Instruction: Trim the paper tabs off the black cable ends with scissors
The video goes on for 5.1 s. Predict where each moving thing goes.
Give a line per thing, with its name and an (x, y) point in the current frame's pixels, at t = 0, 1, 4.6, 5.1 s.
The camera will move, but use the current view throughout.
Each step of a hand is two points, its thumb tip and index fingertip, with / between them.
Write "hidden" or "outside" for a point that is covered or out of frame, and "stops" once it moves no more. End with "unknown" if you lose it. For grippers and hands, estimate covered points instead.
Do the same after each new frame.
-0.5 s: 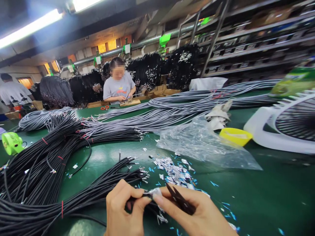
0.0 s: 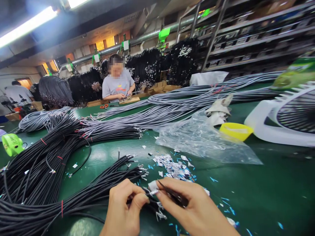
black thread snips: (176, 196) (179, 192) hidden (166, 192)
black cable with stripped end: (146, 191) (144, 196) (147, 200) (148, 200)
left hand: (143, 191)/(148, 206) (147, 197)/(150, 207) (147, 197)/(146, 209) (145, 197)/(145, 212)
right hand: (156, 189)/(153, 200) (154, 181)/(159, 192) unknown

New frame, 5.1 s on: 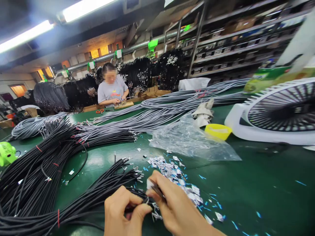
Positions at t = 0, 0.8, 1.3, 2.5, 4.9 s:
black thread snips: (158, 191) (160, 198) (165, 190) (168, 193) hidden
black cable with stripped end: (144, 201) (142, 201) (141, 203) (138, 195) (136, 199)
left hand: (141, 198)/(142, 214) (141, 194)/(145, 218) (143, 198)/(144, 212) (141, 194)/(139, 204) (134, 195)/(135, 198)
right hand: (148, 181)/(156, 195) (151, 192)/(153, 204) (141, 193)/(152, 200) (147, 185)/(149, 199) unknown

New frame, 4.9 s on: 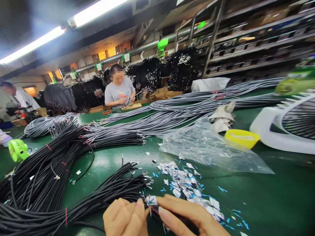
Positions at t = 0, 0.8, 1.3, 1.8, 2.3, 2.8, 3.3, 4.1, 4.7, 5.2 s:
black thread snips: hidden hidden (189, 204) (187, 203) (181, 201) (175, 203) (180, 201) (178, 201) (189, 192) (189, 224)
black cable with stripped end: (146, 206) (146, 199) (152, 210) (149, 208) (153, 209) (150, 211) (151, 211) (151, 212) (149, 210) (154, 216)
left hand: (144, 202)/(145, 206) (138, 195)/(145, 217) (151, 205)/(154, 220) (149, 204)/(152, 217) (146, 203)/(153, 216) (151, 207)/(153, 222) (152, 207)/(149, 223) (154, 209)/(148, 226) (151, 209)/(146, 224) (161, 214)/(154, 226)

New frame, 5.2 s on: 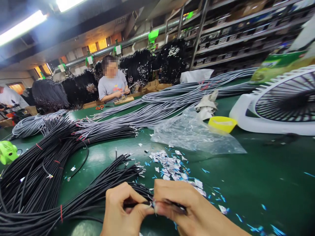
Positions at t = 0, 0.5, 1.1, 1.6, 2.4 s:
black thread snips: (176, 206) (177, 193) (175, 195) (168, 207) (167, 189)
black cable with stripped end: (146, 203) (141, 197) (141, 193) (139, 189) (141, 194)
left hand: (152, 200)/(146, 212) (144, 196)/(139, 206) (142, 191)/(144, 207) (136, 185)/(139, 202) (142, 192)/(141, 204)
right hand: (150, 192)/(167, 217) (149, 184)/(161, 202) (153, 186)/(156, 202) (148, 189)/(149, 197) (150, 187)/(154, 200)

